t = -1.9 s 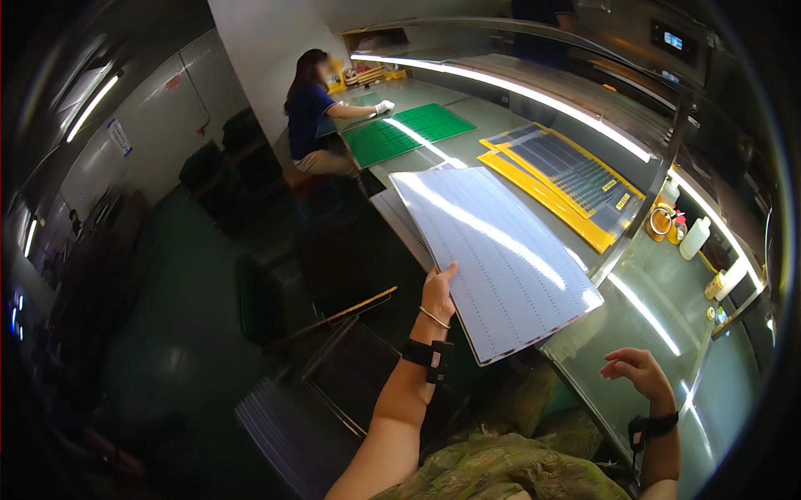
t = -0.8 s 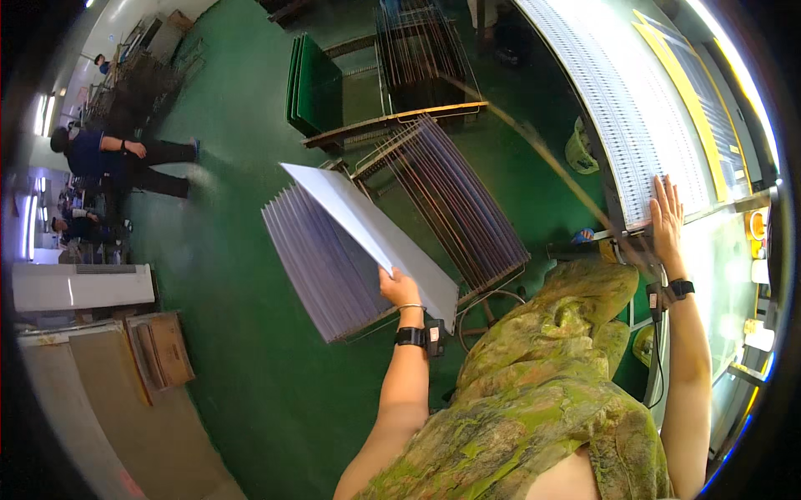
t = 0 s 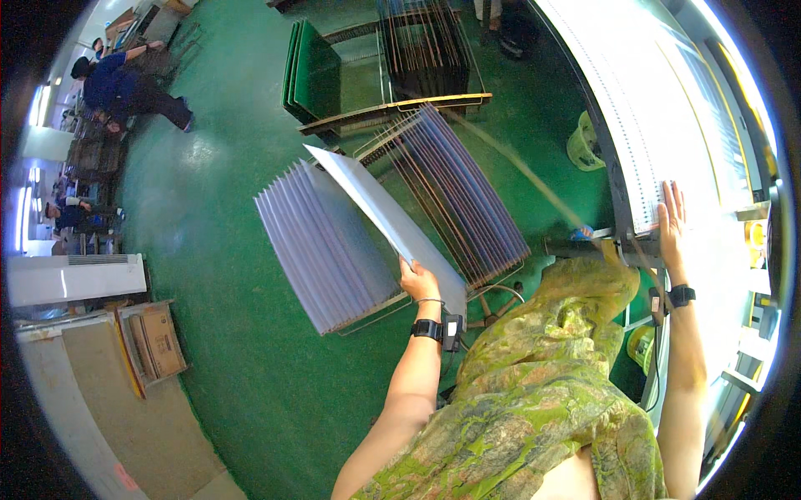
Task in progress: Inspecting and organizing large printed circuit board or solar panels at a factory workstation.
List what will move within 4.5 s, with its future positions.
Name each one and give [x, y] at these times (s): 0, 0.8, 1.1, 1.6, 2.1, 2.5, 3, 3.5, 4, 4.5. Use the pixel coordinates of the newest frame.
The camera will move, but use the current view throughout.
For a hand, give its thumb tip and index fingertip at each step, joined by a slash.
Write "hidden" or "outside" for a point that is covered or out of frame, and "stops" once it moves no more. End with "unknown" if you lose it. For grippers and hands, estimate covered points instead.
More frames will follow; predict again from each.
large white circuit board panel: [390, 222] [399, 189] [400, 190] [405, 199] hidden hidden hidden hidden hidden hidden
large white circuit board panel: hidden hidden hidden hidden [355, 227] [353, 234] [341, 225] [393, 176] [577, 94] [731, 243]
left hand: [414, 262]/[401, 252] [431, 246]/[416, 230] [432, 247]/[417, 233] [437, 229]/[416, 227] [358, 270]/[359, 273] [353, 245]/[348, 251] [335, 235]/[334, 237] [318, 104]/[317, 113] [299, 104]/[312, 135] [615, 267]/[616, 276]
right hand: [663, 205]/[666, 185] [650, 225]/[667, 194] [650, 231]/[666, 194] [653, 224]/[665, 196] [652, 374]/[650, 365] [645, 411]/[647, 400] [653, 397]/[653, 385] [545, 291]/[518, 314] [636, 243]/[630, 196] [693, 375]/[704, 360]

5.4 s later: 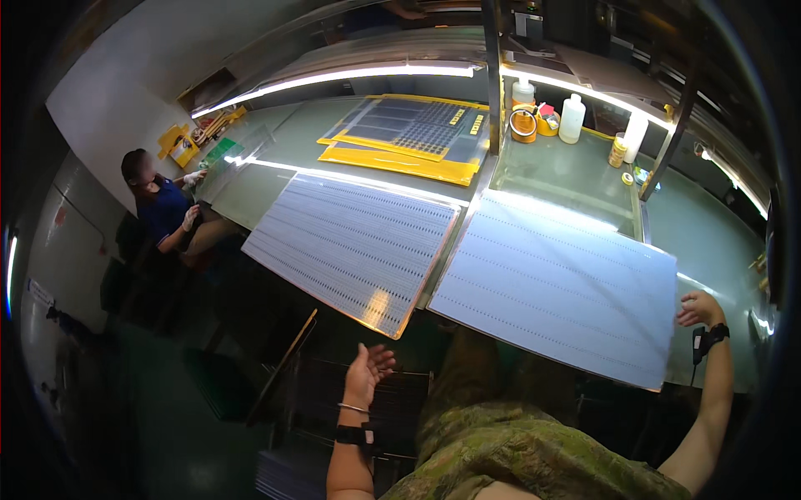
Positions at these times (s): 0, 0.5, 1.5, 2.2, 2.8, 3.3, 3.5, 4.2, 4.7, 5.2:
transparent film with black dot pattern: [354, 244] [356, 242] [341, 194] [499, 260] [586, 302] [590, 301] [590, 303] [574, 322] [573, 321] [572, 314]
left hand: [361, 345]/[383, 348] [365, 306]/[371, 304] [377, 264]/[356, 245] [336, 228]/[380, 212] [463, 201]/[467, 202] [470, 189]/[473, 190] [471, 190]/[473, 190] [483, 226]/[476, 225] [482, 226]/[480, 210] [489, 227]/[483, 209]
right hand: [685, 308]/[682, 305] [429, 345]/[421, 323] [365, 151]/[364, 149] [640, 345]/[641, 333] [648, 397]/[646, 400] [647, 394]/[649, 400] [646, 395]/[647, 401] [660, 405]/[662, 408] [660, 403]/[663, 408] [658, 349]/[672, 326]

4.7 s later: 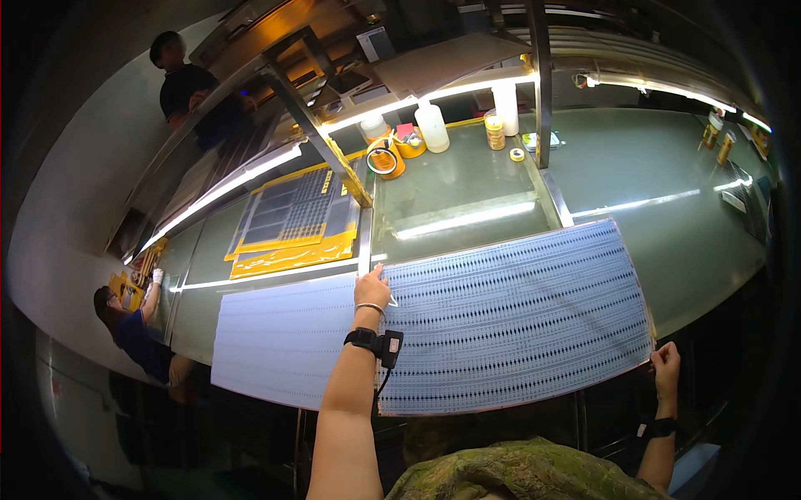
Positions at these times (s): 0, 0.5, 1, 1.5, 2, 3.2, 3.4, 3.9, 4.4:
large white circuit board panel: [518, 325] [518, 325] [518, 325] [518, 325] [516, 314] [464, 348] stops
large white circuit board panel: [285, 340] [285, 340] [285, 340] [285, 340] [285, 340] [283, 342] [298, 351] [258, 366] [290, 363]
transparent film with black dot pattern: hidden hidden hidden hidden hidden hidden hidden [238, 385] [282, 370]
left hand: [385, 282]/[378, 266] [391, 281]/[379, 266] [399, 282]/[375, 266] [420, 414]/[383, 386] [394, 400]/[403, 408] [348, 394]/[362, 400] [359, 428]/[378, 441] [233, 444]/[246, 401] [292, 428]/[304, 395]
right hand: [655, 352]/[660, 356] [625, 307]/[630, 277] [603, 241]/[610, 220] [642, 381]/[661, 351] [550, 390]/[543, 368] [464, 262]/[465, 270] [381, 305]/[377, 314] [320, 373]/[284, 396] [377, 434]/[359, 418]

